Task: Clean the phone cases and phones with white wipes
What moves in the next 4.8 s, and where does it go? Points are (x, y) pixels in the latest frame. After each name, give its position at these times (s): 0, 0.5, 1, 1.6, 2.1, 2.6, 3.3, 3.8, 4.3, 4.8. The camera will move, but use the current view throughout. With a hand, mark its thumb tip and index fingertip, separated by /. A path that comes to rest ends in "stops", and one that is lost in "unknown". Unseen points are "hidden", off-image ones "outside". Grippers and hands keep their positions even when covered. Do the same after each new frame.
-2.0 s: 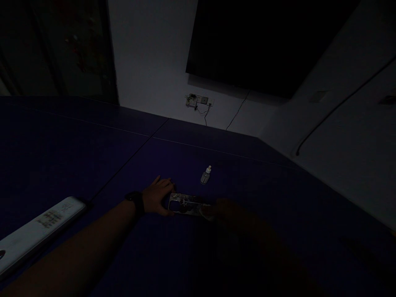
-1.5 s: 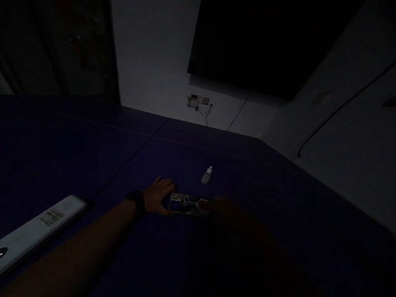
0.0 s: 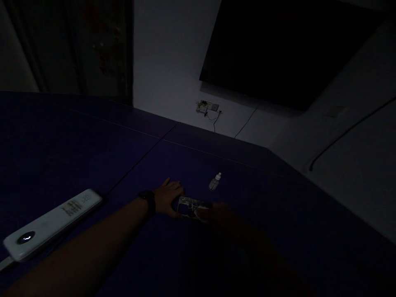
patterned phone case: (194, 208) (193, 208) (193, 208) (191, 207) (190, 207) (188, 205) (192, 209) (193, 201) (188, 216) (188, 216)
white wipe: (200, 214) (198, 217) (195, 215) (193, 211) (191, 201) (183, 200) (199, 211) (201, 202) (187, 188) (187, 187)
left hand: (179, 222)/(183, 199) (180, 222)/(184, 199) (181, 222)/(184, 199) (181, 222)/(184, 199) (182, 223)/(183, 199) (181, 223)/(183, 200) (181, 222)/(183, 199) (182, 177)/(187, 182) (188, 182)/(195, 193) (189, 184)/(196, 195)
right hand: (209, 220)/(197, 216) (206, 223)/(194, 219) (203, 224)/(190, 217) (201, 219)/(188, 212) (197, 210)/(185, 202) (187, 214)/(174, 208) (208, 225)/(193, 216) (196, 204)/(189, 193) (191, 197)/(179, 187) (192, 198)/(179, 189)

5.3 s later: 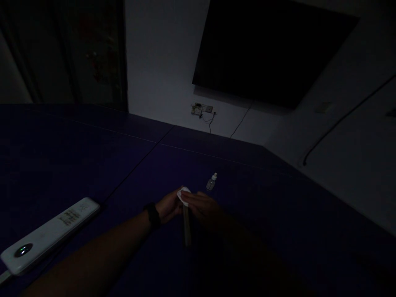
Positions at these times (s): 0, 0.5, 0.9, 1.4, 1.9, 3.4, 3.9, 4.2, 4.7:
patterned phone case: (187, 221) (187, 223) (187, 215) (187, 222) (187, 225) (205, 203) (202, 219) stops
white wipe: (184, 195) (186, 212) (187, 231) (184, 195) (185, 218) (219, 199) (208, 196) (206, 203) (206, 201)
left hand: (186, 187)/(190, 198) (186, 187)/(187, 198) (185, 187)/(187, 197) (186, 189)/(190, 199) (186, 189)/(188, 199) (195, 209)/(196, 191) (203, 246)/(207, 208) stops
right hand: (190, 207)/(176, 200) (193, 228)/(178, 219) (197, 252)/(179, 242) (189, 206)/(175, 198) (193, 231)/(178, 220) (204, 220)/(206, 184) (211, 203)/(200, 193) (213, 223)/(201, 212) (215, 217)/(199, 204)

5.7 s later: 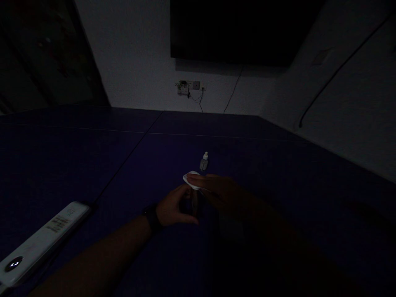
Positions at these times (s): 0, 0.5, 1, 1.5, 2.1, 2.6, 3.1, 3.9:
patterned phone case: (194, 200) (195, 199) (195, 198) (194, 198) (194, 205) (190, 207) stops
white wipe: (192, 179) (193, 179) (194, 178) (194, 177) (193, 187) (193, 175) (192, 177) (186, 197)
left hand: (198, 229)/(198, 187) (198, 228)/(198, 189) (199, 229)/(199, 189) (198, 228)/(198, 189) (197, 228)/(198, 188) (195, 213)/(194, 180) (195, 216)/(191, 175) (192, 218)/(188, 175)
right hand: (201, 192)/(182, 180) (202, 191)/(184, 178) (202, 187)/(184, 175) (204, 188)/(186, 174) (205, 201)/(183, 194) (203, 189)/(184, 179) (202, 190)/(184, 179) (200, 211)/(178, 207)

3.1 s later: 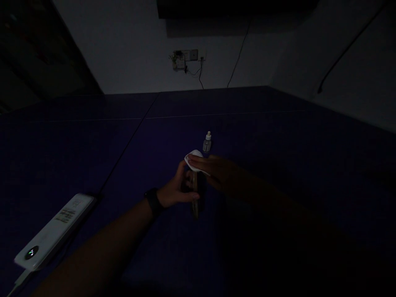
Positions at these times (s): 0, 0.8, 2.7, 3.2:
patterned phone case: (195, 190) (193, 189) hidden (191, 183)
white wipe: (194, 160) (189, 181) (190, 183) (188, 202)
right hand: (206, 173)/(185, 163) (205, 194)/(181, 192) (205, 202)/(181, 201) (202, 215)/(181, 214)

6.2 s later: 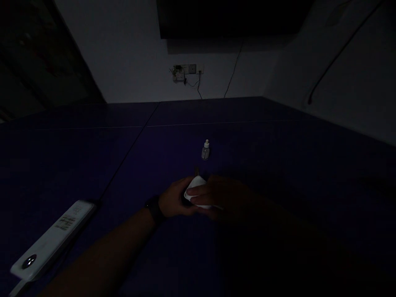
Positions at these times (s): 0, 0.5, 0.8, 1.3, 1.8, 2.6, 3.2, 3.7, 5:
patterned phone case: (197, 188) (198, 198) (198, 199) (199, 199) (199, 199) (200, 192) (198, 203) (202, 206) (189, 190)
white wipe: (196, 191) (196, 182) (197, 182) (199, 181) (199, 181) (199, 168) (208, 170) (199, 177) (207, 187)
left hand: (201, 211)/(202, 185) (202, 213)/(204, 187) (201, 213)/(203, 188) (201, 213)/(202, 188) (202, 214)/(203, 184) (202, 216)/(204, 186) (194, 202)/(204, 208) (195, 201)/(194, 169) (179, 202)/(181, 177)
right hand: (202, 207)/(188, 199) (205, 196)/(189, 189) (207, 196)/(190, 190) (209, 195)/(191, 188) (209, 194)/(192, 187) (207, 180)/(192, 171) (202, 174)/(195, 170) (196, 176)/(191, 176) (214, 194)/(203, 193)

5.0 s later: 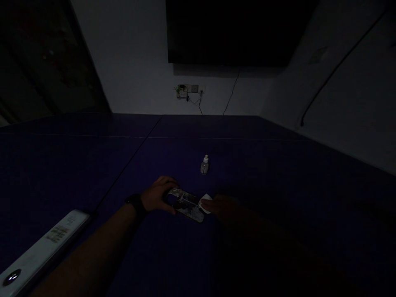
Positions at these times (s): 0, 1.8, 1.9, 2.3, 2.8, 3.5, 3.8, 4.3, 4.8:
white wipe: (205, 203) (207, 208) (202, 207) (182, 201) (205, 213) (201, 215) (198, 214) (189, 212) (177, 204)
right hand: (212, 210)/(201, 208) (213, 219)/(203, 212) unknown

